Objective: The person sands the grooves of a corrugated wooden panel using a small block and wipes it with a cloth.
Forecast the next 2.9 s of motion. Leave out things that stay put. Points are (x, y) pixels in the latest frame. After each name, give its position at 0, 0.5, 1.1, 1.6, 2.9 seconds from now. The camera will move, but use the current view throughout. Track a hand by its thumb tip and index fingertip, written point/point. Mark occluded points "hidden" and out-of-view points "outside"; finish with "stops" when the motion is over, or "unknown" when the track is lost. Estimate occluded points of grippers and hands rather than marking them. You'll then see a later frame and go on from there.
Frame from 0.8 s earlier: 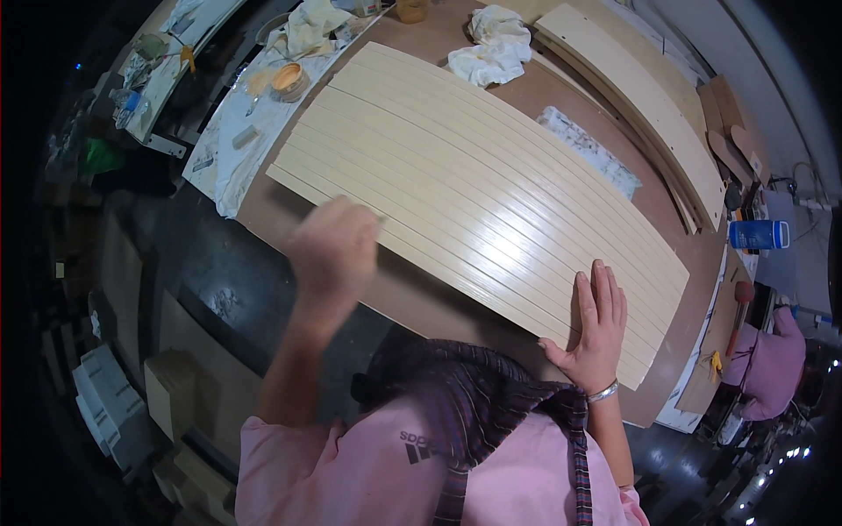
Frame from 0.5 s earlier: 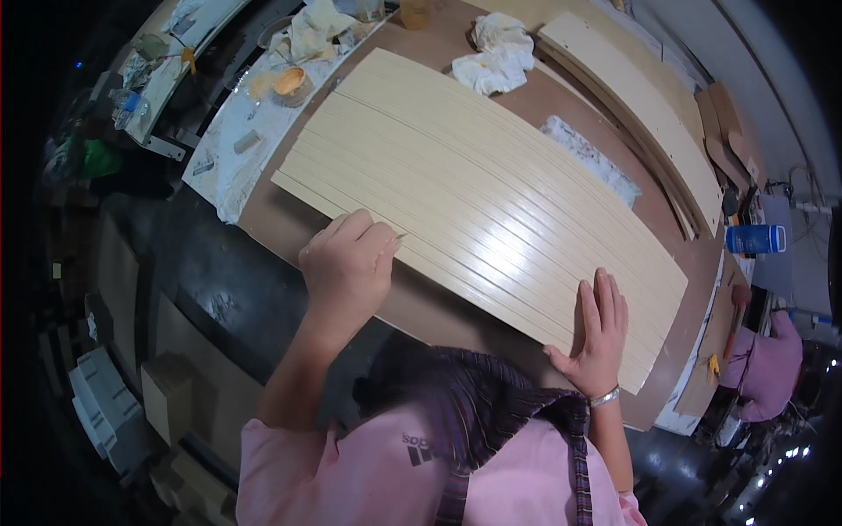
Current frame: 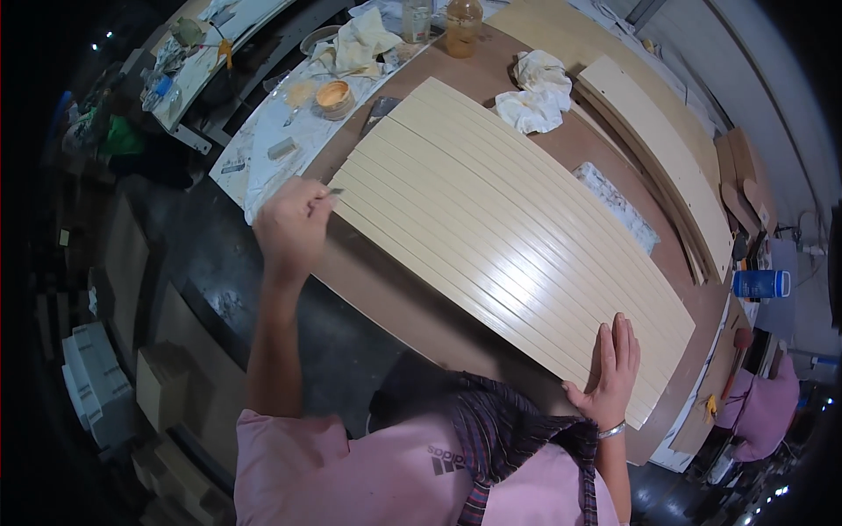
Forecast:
small thin sanding piece: (335, 192) (337, 176) (351, 162) (352, 162) (398, 150)
left hand: (320, 191)/(314, 192) (338, 184)/(331, 183) (337, 157)/(334, 156) (338, 161)/(338, 164) (379, 150)/(384, 149)

